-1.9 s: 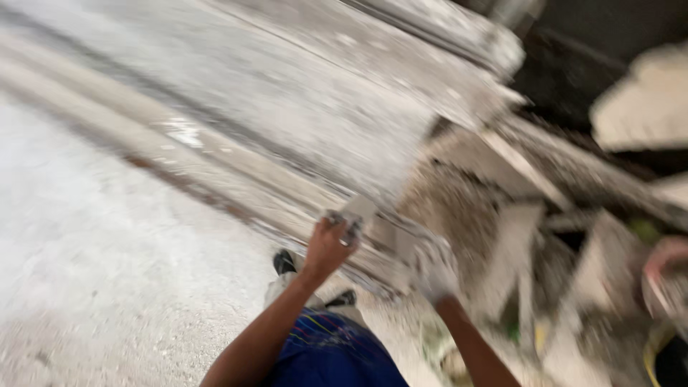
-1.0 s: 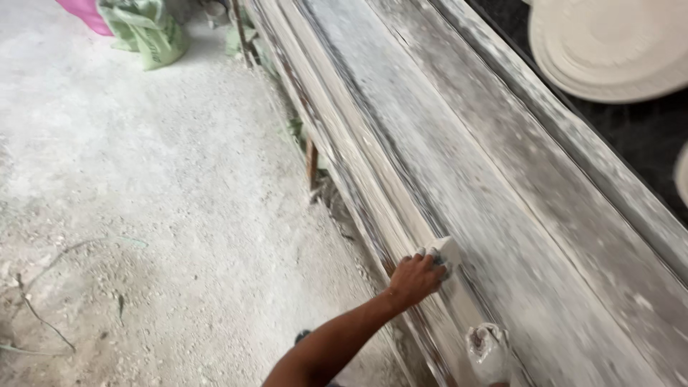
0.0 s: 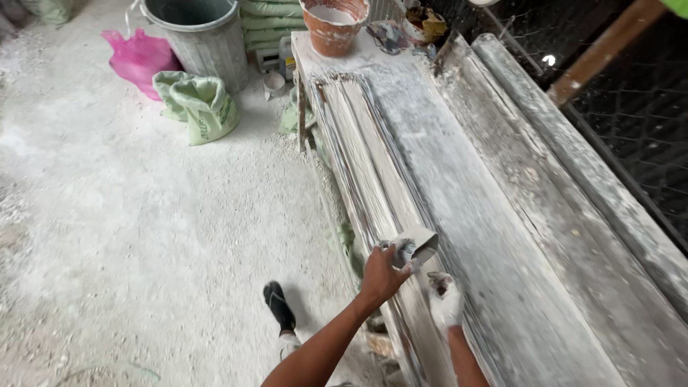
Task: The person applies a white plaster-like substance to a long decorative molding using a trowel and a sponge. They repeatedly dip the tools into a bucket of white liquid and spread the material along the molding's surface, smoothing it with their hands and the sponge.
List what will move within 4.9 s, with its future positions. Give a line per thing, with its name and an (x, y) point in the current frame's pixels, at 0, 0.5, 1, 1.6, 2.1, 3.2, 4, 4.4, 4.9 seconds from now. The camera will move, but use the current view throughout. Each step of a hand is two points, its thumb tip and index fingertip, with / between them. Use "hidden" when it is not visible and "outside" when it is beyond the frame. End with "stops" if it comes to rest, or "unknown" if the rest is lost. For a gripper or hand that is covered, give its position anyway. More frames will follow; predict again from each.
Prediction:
small plaster-covered scoop: (415, 247) (392, 154) (364, 30) outside outside (340, 31) (338, 54) (353, 89) (371, 161)
left hand: (411, 267)/(393, 246) (383, 177)/(384, 159) (350, 42)/(347, 29) outside outside (328, 16)/(337, 27) (330, 45)/(332, 45) (341, 80)/(352, 77) (360, 147)/(372, 144)
right hand: (431, 285)/(431, 276) (406, 212)/(411, 203) (390, 129)/(392, 124) (400, 143)/(400, 146) (384, 139)/(386, 144) (354, 208)/(356, 210) (342, 168)/(346, 171) (336, 181)/(341, 186) (332, 224)/(339, 230)

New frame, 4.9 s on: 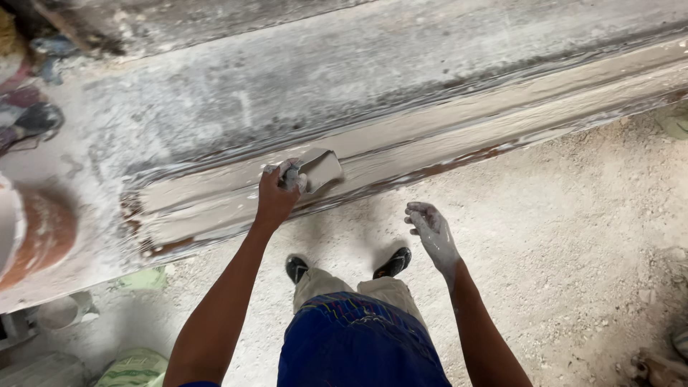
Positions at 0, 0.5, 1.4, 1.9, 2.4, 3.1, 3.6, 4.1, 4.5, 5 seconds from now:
small plaster-covered scoop: (315, 172) (421, 145) (648, 77) outside outside outside outside outside outside (660, 85)
left hand: (297, 186)/(290, 171) (403, 157)/(392, 141) (628, 86)/(622, 70) outside outside outside outside outside outside (664, 90)/(646, 88)
right hand: (413, 213)/(410, 205) (527, 191)/(517, 188) outside/(685, 122) outside outside outside outside outside outside (684, 88)/(658, 79)

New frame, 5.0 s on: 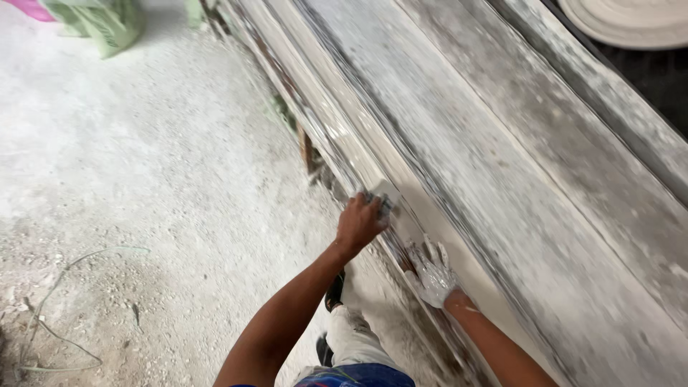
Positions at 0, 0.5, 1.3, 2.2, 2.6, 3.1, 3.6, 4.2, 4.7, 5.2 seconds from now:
small plaster-covered scoop: (383, 199) (343, 98) outside outside outside outside outside hidden hidden hidden
left hand: (385, 221)/(381, 196) (352, 128)/(348, 101) outside outside outside outside outside outside (225, 44)/(211, 20) (305, 221)/(292, 196)
right hand: (407, 274)/(410, 244) (358, 172)/(362, 149) (311, 11)/outside outside outside outside outside outside (312, 85)/(313, 64) (378, 232)/(378, 207)

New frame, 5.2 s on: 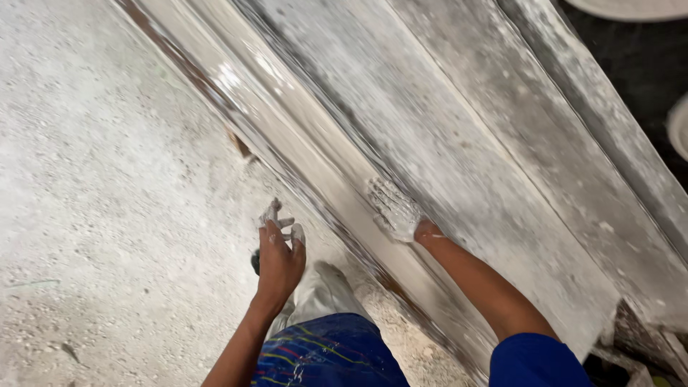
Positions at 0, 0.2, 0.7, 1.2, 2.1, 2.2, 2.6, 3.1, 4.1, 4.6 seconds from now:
left hand: (298, 230)/(275, 202) (352, 299)/(334, 273) outside/(459, 371) (487, 368)/(483, 343) (449, 356)/(448, 340) (456, 364)/(455, 345) outside/(470, 367) outside (192, 198)/(162, 178) (83, 9)/outside
right hand: (373, 213)/(368, 185) (416, 270)/(412, 242) (512, 370)/(508, 343) outside outside outside outside outside/(519, 364) (267, 123)/(290, 83) outside

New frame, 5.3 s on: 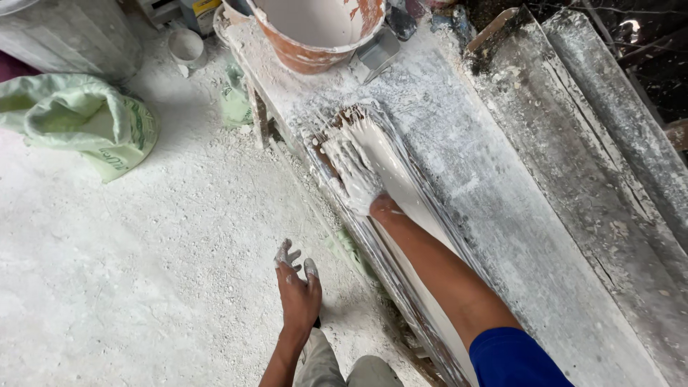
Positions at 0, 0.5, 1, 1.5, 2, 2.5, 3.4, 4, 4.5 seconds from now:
left hand: (310, 265)/(287, 242) (316, 253)/(294, 227) (353, 302)/(330, 275) outside outside outside outside outside outside

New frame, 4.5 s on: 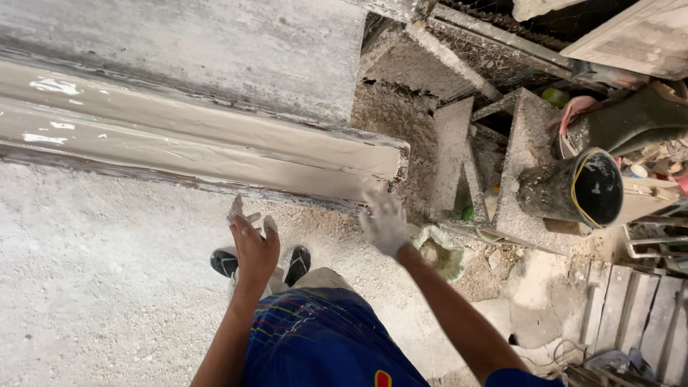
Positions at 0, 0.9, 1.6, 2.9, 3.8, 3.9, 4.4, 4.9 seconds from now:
long plaster-coated cornice mold: (27, 113) (27, 113) (27, 113) outside outside outside outside outside
left hand: (270, 219)/(237, 195) (158, 256)/(112, 249) outside outside outside outside outside outside
right hand: (365, 214)/(367, 193) (279, 192)/(290, 159) outside outside outside outside outside outside

